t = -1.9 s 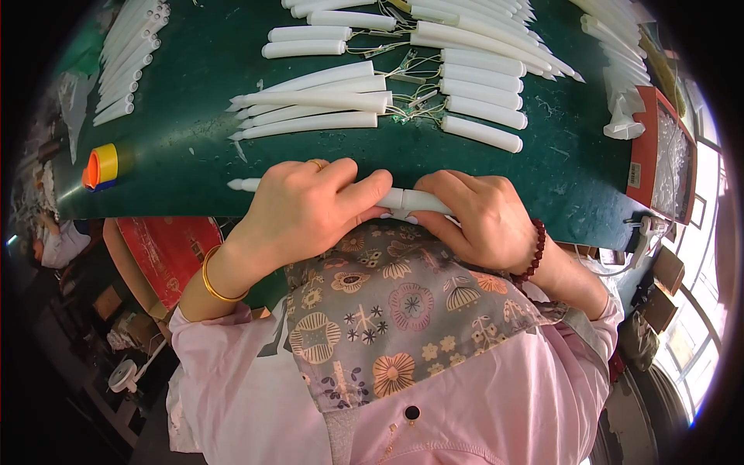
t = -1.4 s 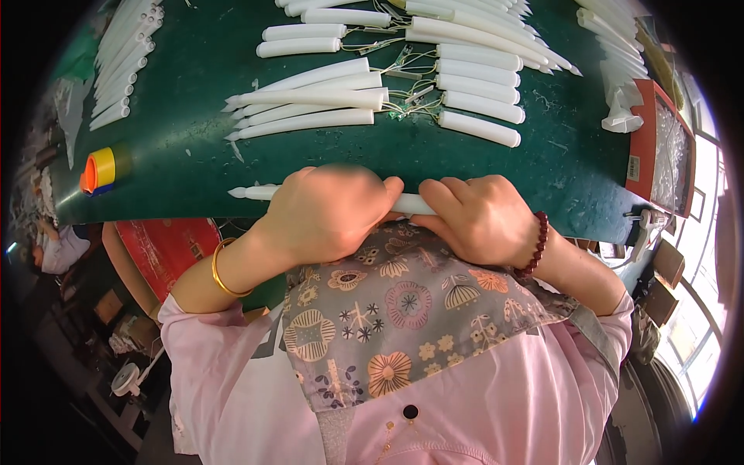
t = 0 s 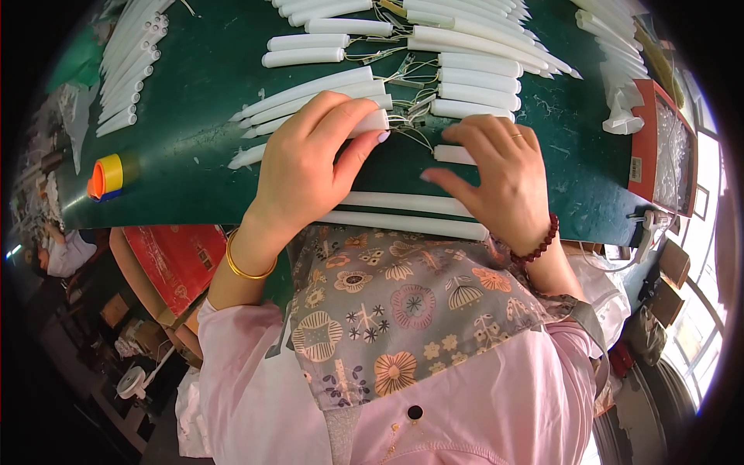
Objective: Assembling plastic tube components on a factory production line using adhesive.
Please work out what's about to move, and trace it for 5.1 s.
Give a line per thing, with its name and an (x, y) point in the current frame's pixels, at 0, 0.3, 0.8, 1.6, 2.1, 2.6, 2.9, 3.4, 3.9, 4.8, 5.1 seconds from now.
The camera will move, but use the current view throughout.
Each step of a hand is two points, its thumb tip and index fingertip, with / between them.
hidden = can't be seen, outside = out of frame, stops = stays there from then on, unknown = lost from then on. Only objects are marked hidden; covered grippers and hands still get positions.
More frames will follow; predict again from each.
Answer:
white plastic LED taper candle: (374, 121) (359, 157) (360, 173) (381, 192) (379, 206) (376, 178) (364, 188) (359, 185) (375, 169) (388, 204) (398, 209)
left hand: (377, 136)/(374, 112) (420, 192)/(372, 142) (400, 167)/(365, 170) (357, 199)/(391, 163) (377, 220)/(380, 186) (401, 206)/(365, 169) (400, 211)/(344, 185) (374, 197)/(349, 182) (368, 182)/(375, 138) (383, 215)/(391, 182) (382, 217)/(395, 190)
right hand: (455, 161)/(453, 136) (458, 136)/(448, 107) (418, 186)/(415, 157) (416, 222)/(429, 216) (417, 225)/(430, 219) (402, 189)/(413, 188) (394, 236)/(393, 187) (426, 215)/(397, 169) (428, 212)/(404, 160) (445, 218)/(427, 194) (436, 228)/(426, 201)

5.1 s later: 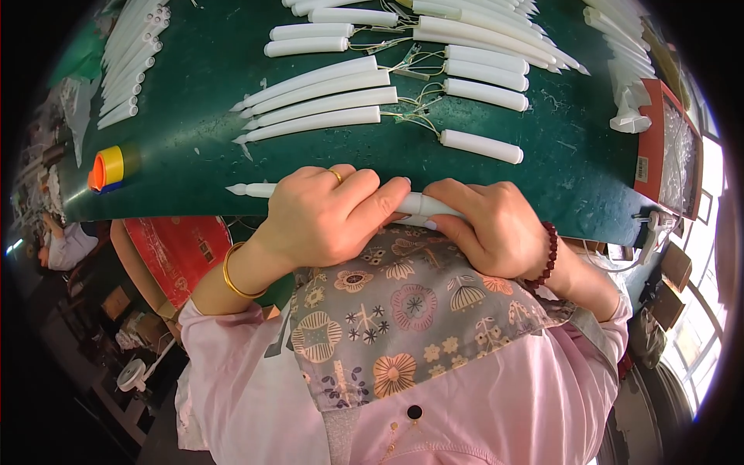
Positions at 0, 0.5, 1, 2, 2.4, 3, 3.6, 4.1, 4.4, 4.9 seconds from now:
white plastic LED taper candle: (401, 202) (400, 194) (389, 160) stops
white plastic LED taper candle: (367, 115) (367, 115) (370, 113) (399, 154) (410, 174) (368, 175) (387, 158) (397, 184) (404, 192) (410, 185)
left hand: (385, 210)/(398, 183) (378, 201)/(403, 172) (391, 163)/(385, 135) (398, 173)/(408, 135) (411, 185)/(417, 152) (392, 177)/(357, 173) (378, 172)/(390, 135) (387, 196)/(391, 164) (380, 205)/(398, 171) (399, 196)/(413, 163)
right hand: (440, 222)/(429, 194) (433, 216)/(425, 184) (468, 152)/(469, 129) (447, 176)/(448, 173) (431, 181)/(437, 179) (416, 210)/(402, 157) (437, 204)/(414, 155) (456, 205)/(433, 174) (450, 215)/(437, 182) (450, 205)/(433, 169)

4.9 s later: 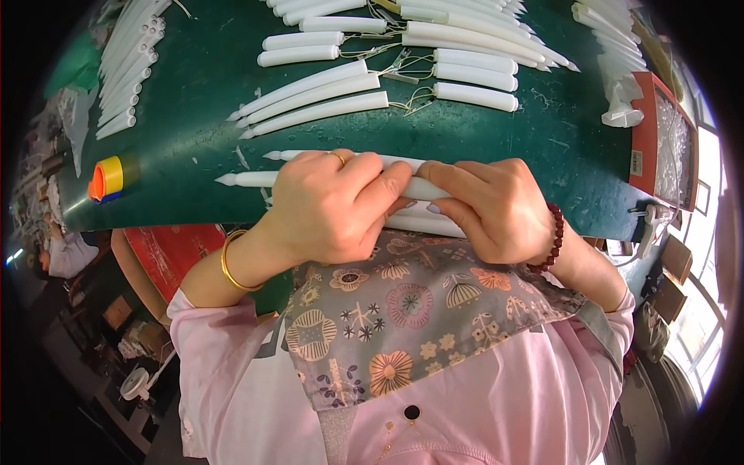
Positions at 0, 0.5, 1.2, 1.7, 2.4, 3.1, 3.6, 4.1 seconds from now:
white plastic LED taper candle: (401, 187) (382, 168) stops
white plastic LED taper candle: (374, 100) (373, 100) (388, 134) (383, 136) (387, 135) (351, 135) (360, 112) (367, 143)
left hand: (393, 199)/(405, 166) (400, 170)/(400, 141) (410, 143)/(406, 132) (381, 147)/(378, 117) (366, 143)/(378, 120) (387, 144)/(330, 144) (344, 109)/(342, 124) (355, 119)/(343, 132)
right hand: (444, 205)/(426, 171) (475, 111)/(464, 87) (442, 145)/(432, 110) (441, 133)/(442, 119) (425, 143)/(428, 135) (426, 163)/(409, 120) (425, 151)/(413, 100) (425, 177)/(379, 135)

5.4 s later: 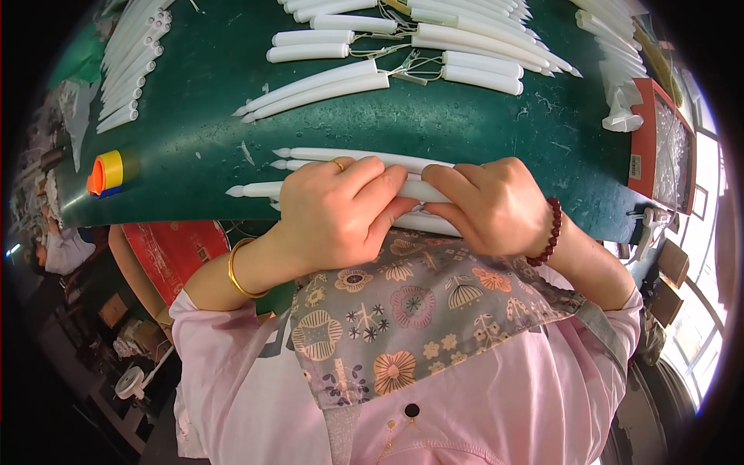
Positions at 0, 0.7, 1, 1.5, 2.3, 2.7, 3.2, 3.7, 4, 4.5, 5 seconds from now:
white plastic LED taper candle: (405, 189) (382, 184) stops
white plastic LED taper candle: (375, 81) (381, 84) (378, 92) (389, 97) (383, 102) (392, 132) (361, 147) (369, 116) (352, 130) (356, 131) (361, 134)
white plastic LED taper candle: (365, 67) (365, 67) (382, 73) (381, 84) (379, 105) stops
left hand: (393, 204)/(396, 174) (391, 108)/(389, 85) (384, 101)/(381, 82) (391, 100)/(389, 79) (389, 119)/(403, 88) (383, 145)/(406, 109) (389, 150)/(350, 143) (381, 133)/(369, 106) (368, 141)/(353, 133) (361, 144)/(361, 121) (363, 149)/(370, 112)
right hand: (436, 212)/(431, 179) (470, 109)/(462, 82) (464, 115)/(458, 89) (469, 74)/(457, 54) (445, 125)/(444, 111) (439, 153)/(439, 143) (411, 183)/(389, 130) (418, 154)/(399, 94) (409, 170)/(387, 115) (414, 170)/(389, 121) (418, 161)/(387, 115)

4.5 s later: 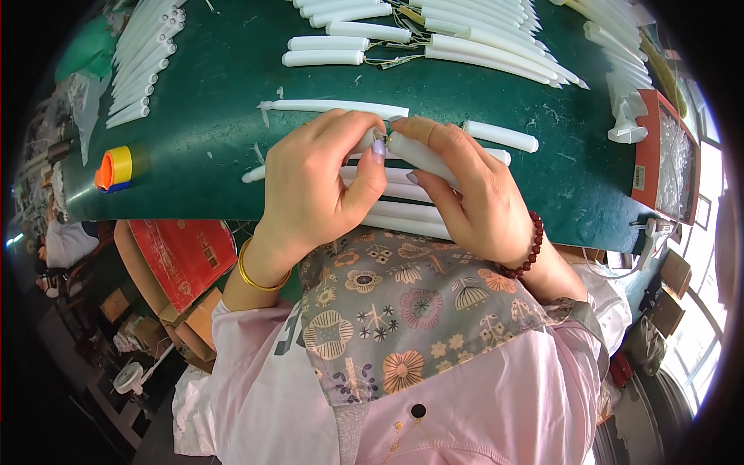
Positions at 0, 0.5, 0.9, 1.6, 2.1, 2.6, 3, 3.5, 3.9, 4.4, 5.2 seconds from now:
white plastic LED taper candle: (372, 138) (377, 142) (389, 154) (397, 170) (403, 191) (412, 174) (400, 150) stops
white plastic LED taper candle: (393, 112) (393, 112) (393, 112) (393, 112) (393, 112) (393, 112) (393, 112) (394, 113) (389, 102) (407, 128) (376, 143)
left hand: (375, 150)/(376, 128) (376, 155)/(384, 120) (382, 172)/(388, 145) (381, 182)/(391, 156) (385, 198)/(394, 177) (395, 179)/(409, 154) (380, 156)/(389, 136) (396, 122)/(400, 99) (399, 113)/(398, 90) (405, 141)/(418, 109) (414, 145)/(367, 142)
right hand: (425, 177)/(403, 129) (430, 169)/(402, 123) (430, 180)/(407, 133) (432, 186)/(426, 151) (430, 206)/(428, 176) (437, 192)/(433, 156) (472, 155)/(466, 135) (475, 123)/(472, 94) (448, 130)/(449, 105) (449, 141)/(447, 135) (423, 199)/(407, 138)

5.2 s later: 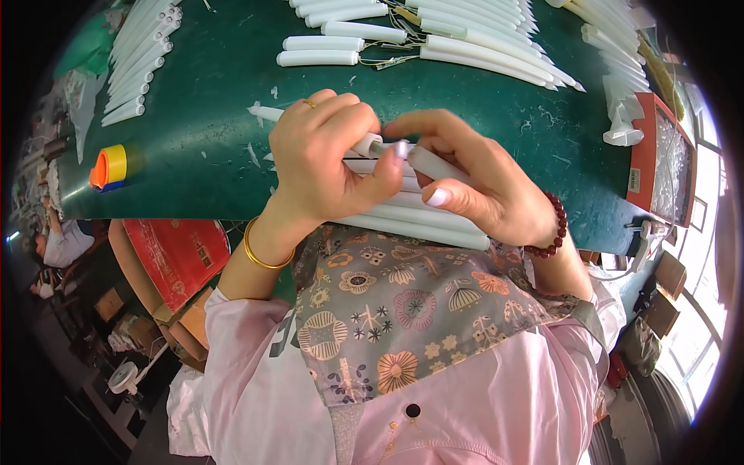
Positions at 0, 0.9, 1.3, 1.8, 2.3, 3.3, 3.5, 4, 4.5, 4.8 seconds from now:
white plastic LED taper candle: (370, 144) (381, 110) (386, 118) (396, 160) (398, 162) (411, 165) (406, 135) (400, 105) (389, 114) (389, 114)
white hot glue gun: (649, 232) (649, 232) (649, 232) (649, 232) (649, 232) (649, 232) (649, 232) (649, 232) (644, 238) (678, 286)
left hand: (408, 146)/(361, 143) (378, 126)/(386, 97) (388, 140)/(391, 103) (384, 172)/(401, 135) (389, 176)/(394, 149) (404, 174)/(416, 149) (397, 146)/(408, 118) (372, 111)/(397, 86) (363, 205)/(373, 121) (373, 199)/(365, 123)
right hand: (416, 201)/(401, 139) (443, 152)/(416, 119) (437, 153)/(412, 115) (452, 182)/(430, 152) (443, 187)/(436, 156) (443, 175)/(433, 147) (472, 148)/(464, 112) (676, 267)/(682, 253) (633, 255)/(646, 256) (665, 334)/(681, 318)

